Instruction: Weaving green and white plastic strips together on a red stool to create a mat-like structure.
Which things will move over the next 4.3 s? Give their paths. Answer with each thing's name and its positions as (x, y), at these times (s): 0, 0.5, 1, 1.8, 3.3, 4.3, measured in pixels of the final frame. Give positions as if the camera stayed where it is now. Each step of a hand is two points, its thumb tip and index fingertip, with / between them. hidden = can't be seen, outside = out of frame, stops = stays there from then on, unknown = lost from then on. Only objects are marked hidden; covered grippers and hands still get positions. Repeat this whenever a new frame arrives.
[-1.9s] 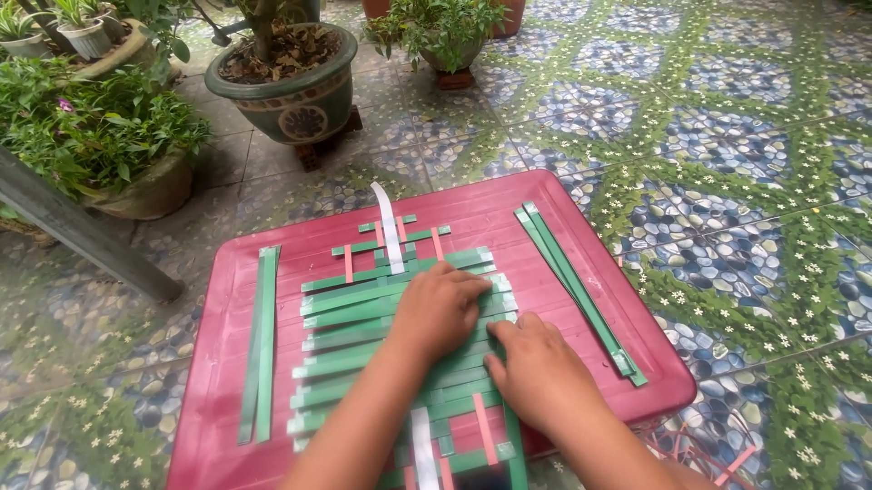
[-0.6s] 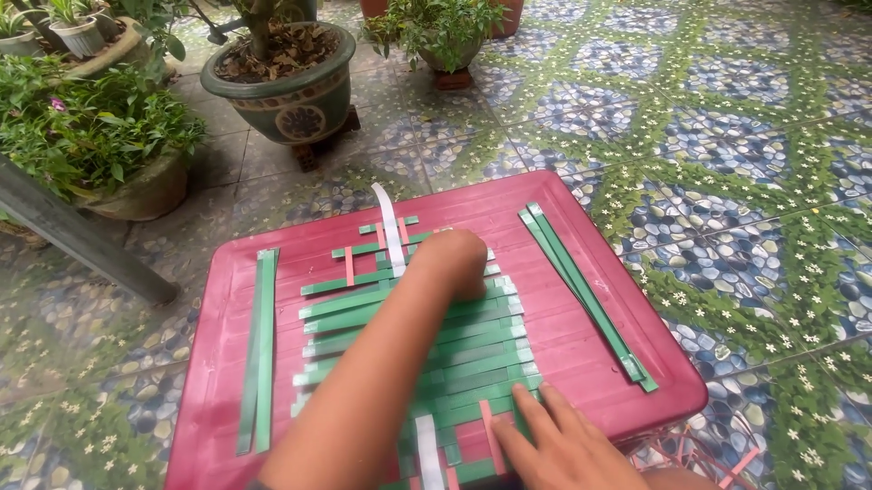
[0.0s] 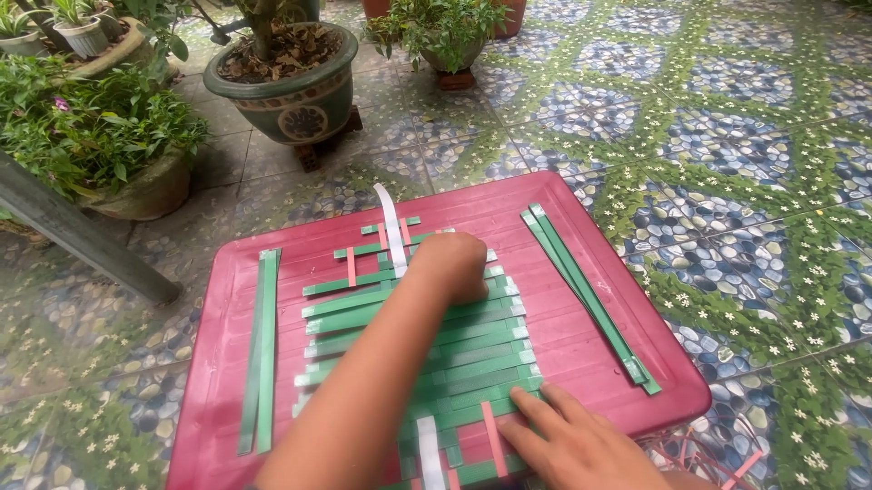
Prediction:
left hand: (473, 281)/(466, 281) (501, 276)/(501, 260) (476, 269)/(476, 253) (477, 273)/(480, 267) (480, 277)/(483, 278) (510, 304)/(481, 268)
right hand: (529, 472)/(503, 425) (532, 488)/(521, 424) (533, 470)/(535, 425) (549, 421)/(576, 447) (554, 434)/(573, 456) (546, 432)/(567, 454)

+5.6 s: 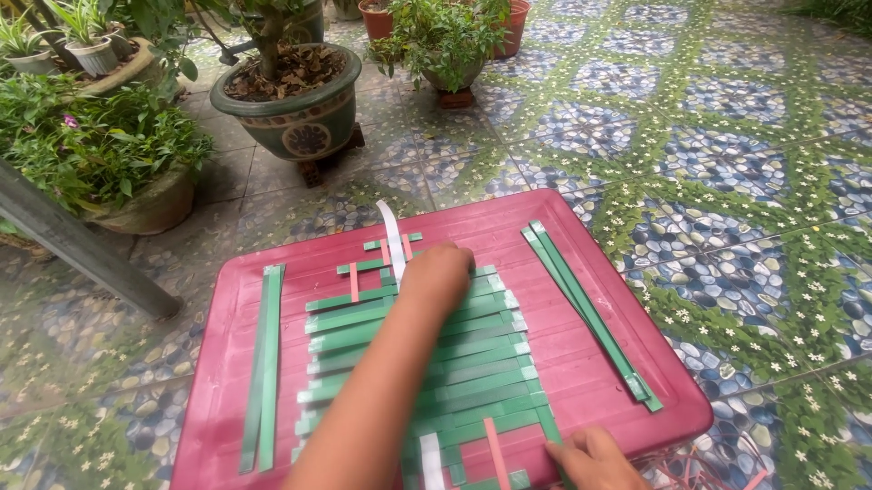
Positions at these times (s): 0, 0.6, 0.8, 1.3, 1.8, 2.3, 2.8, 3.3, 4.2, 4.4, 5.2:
green plastic strip: (531, 381) (532, 381) (531, 379) (530, 379) (529, 379) (528, 378) (527, 382) (523, 401) (520, 376) (514, 368) (487, 353)
left hand: (447, 274)/(462, 274) (464, 279)/(467, 266) (459, 281)/(459, 274) (468, 283)/(474, 268) (470, 284)/(463, 281) (468, 284)/(463, 286) (468, 285)/(462, 284) (429, 450)/(395, 365) (436, 418)/(429, 364) stops
right hand: (538, 446)/(557, 448) (534, 445)/(549, 437) (526, 443)/(541, 432) (533, 441)/(544, 422) (531, 446)/(536, 420) (524, 450)/(524, 415) (540, 465)/(534, 424) outside/(554, 460) (558, 477)/(562, 428) (540, 477)/(547, 425) (525, 459)/(534, 444)

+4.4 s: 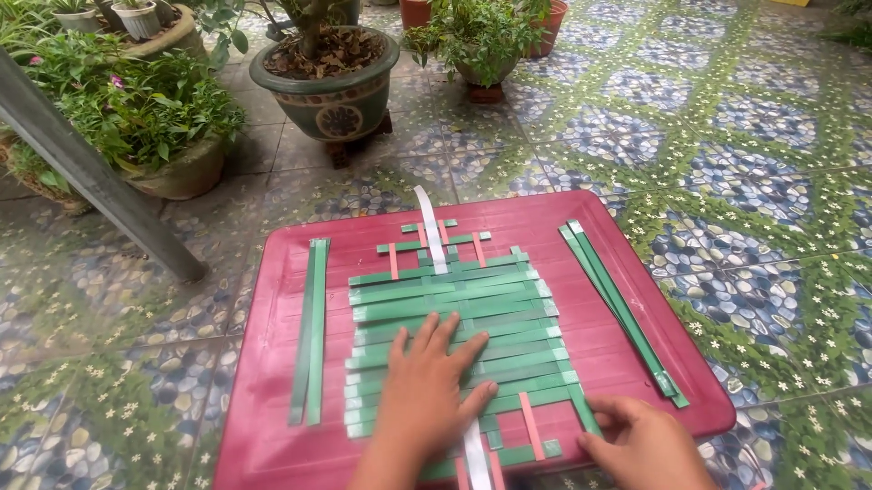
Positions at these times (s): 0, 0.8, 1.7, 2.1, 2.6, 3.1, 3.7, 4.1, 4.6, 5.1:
green plastic strip: (559, 347) (538, 329) (524, 330) (516, 325) (513, 329) (512, 330) (509, 327) (508, 328) (506, 325) (513, 329)
left hand: (498, 381)/(487, 333) (493, 382)/(483, 335) (494, 382)/(484, 335) (493, 383)/(483, 336) (494, 384)/(484, 336) (496, 382)/(485, 334) (492, 381)/(482, 335) (494, 381)/(484, 334) (494, 379)/(484, 335) (504, 325)/(484, 292)
right hand: (580, 445)/(586, 401) (572, 425)/(577, 415) (551, 420)/(561, 402) (540, 420)/(552, 401) (533, 422)/(545, 404) (552, 403)/(544, 395) (533, 315)/(518, 314) (526, 319)/(511, 315) (522, 343)/(530, 336) (511, 341)/(527, 332)

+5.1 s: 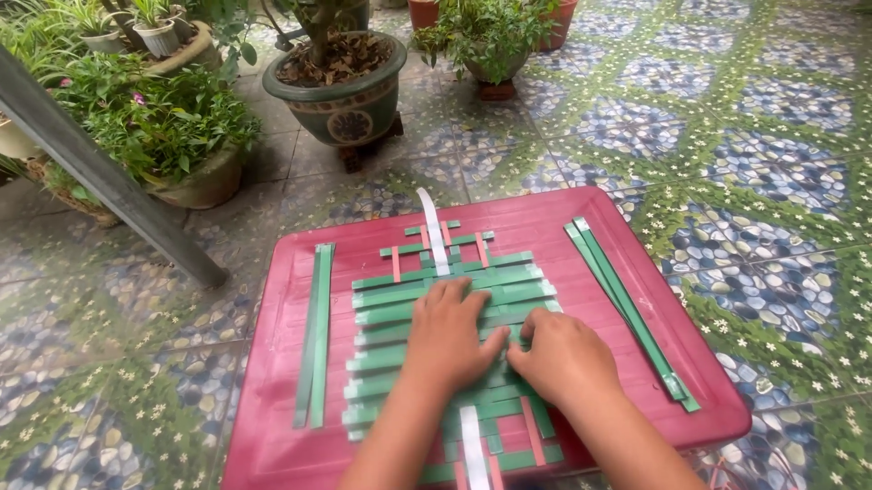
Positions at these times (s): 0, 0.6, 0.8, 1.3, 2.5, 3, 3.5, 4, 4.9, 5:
left hand: (506, 329)/(486, 296) (514, 293)/(493, 272) (514, 295)/(495, 272) (515, 298)/(502, 272) (515, 298)/(501, 271) (514, 297)/(501, 270) (507, 296)/(500, 274) (443, 336)/(431, 303) (366, 311)/(364, 289) (371, 314)/(364, 289)
right hand: (512, 346)/(530, 336) (522, 345)/(535, 333) (521, 344)/(534, 334) (523, 346)/(532, 334) (562, 395)/(553, 389) (560, 395)/(554, 390) (551, 342)/(554, 339) (577, 309)/(566, 307) (588, 284)/(583, 282) (597, 284)/(596, 276)

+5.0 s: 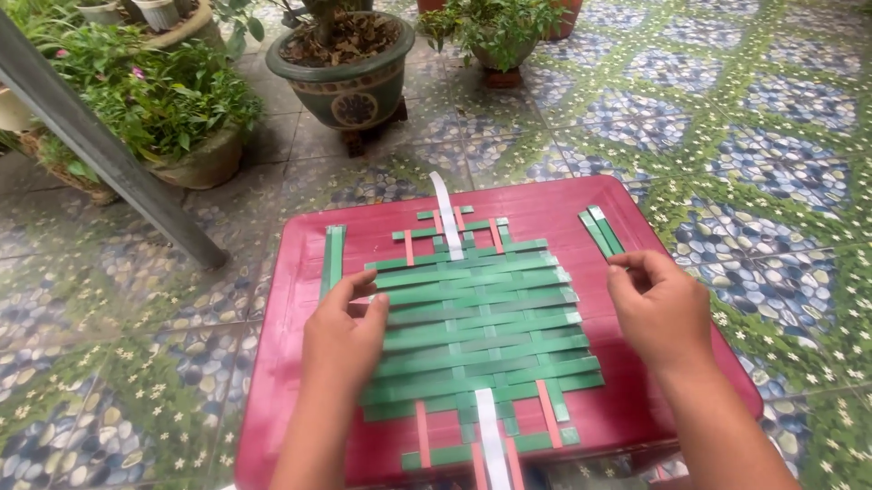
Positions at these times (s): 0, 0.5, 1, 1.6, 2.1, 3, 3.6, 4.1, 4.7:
left hand: (383, 301)/(375, 276) (414, 308)/(408, 282) (357, 301)/(355, 276) (347, 328)/(352, 291) (359, 327)/(357, 292) (353, 299)/(348, 271) (352, 280)/(346, 258) (348, 263)/(344, 244) (366, 257)/(359, 238)
right hand: (612, 277)/(611, 269) (662, 269)/(662, 262) (606, 266)/(589, 247) (614, 285)/(590, 255) (609, 288)/(587, 256) (606, 258)/(586, 234) (598, 238)/(578, 220) (588, 216)/(569, 201) (572, 220)/(553, 202)

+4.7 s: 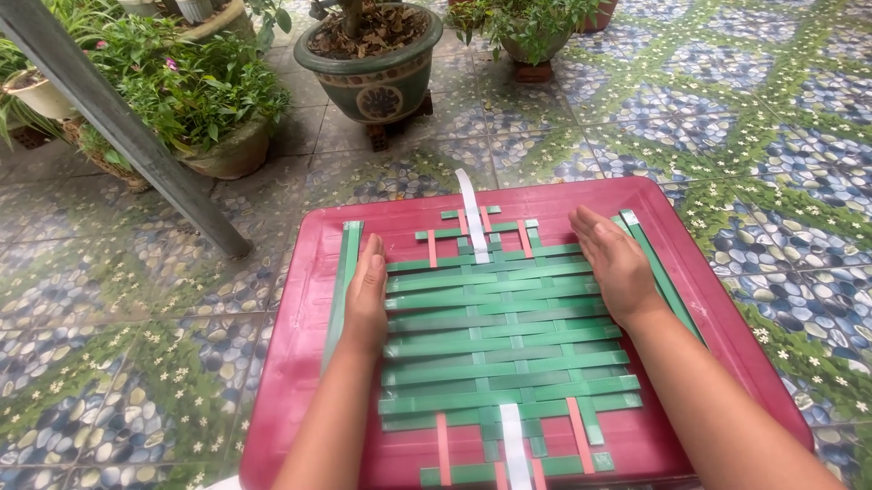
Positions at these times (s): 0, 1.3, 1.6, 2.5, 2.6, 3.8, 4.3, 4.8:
green plastic strip: (674, 295) (674, 295) (674, 295) (682, 301) (693, 292) (660, 301) (676, 270) (695, 267)
left hand: (377, 260)/(373, 238) (400, 281)/(408, 261) (395, 313)/(400, 296) (427, 322)/(430, 307) (427, 322)/(432, 307) (442, 335)/(434, 317) (519, 236)/(526, 220) (549, 291)/(525, 258)
right hand: (601, 228)/(581, 207) outside (737, 311)/(740, 298) (689, 316)/(693, 305) (696, 307)/(699, 298) (645, 314)/(666, 288) (657, 289)/(650, 293) (678, 281)/(667, 290)

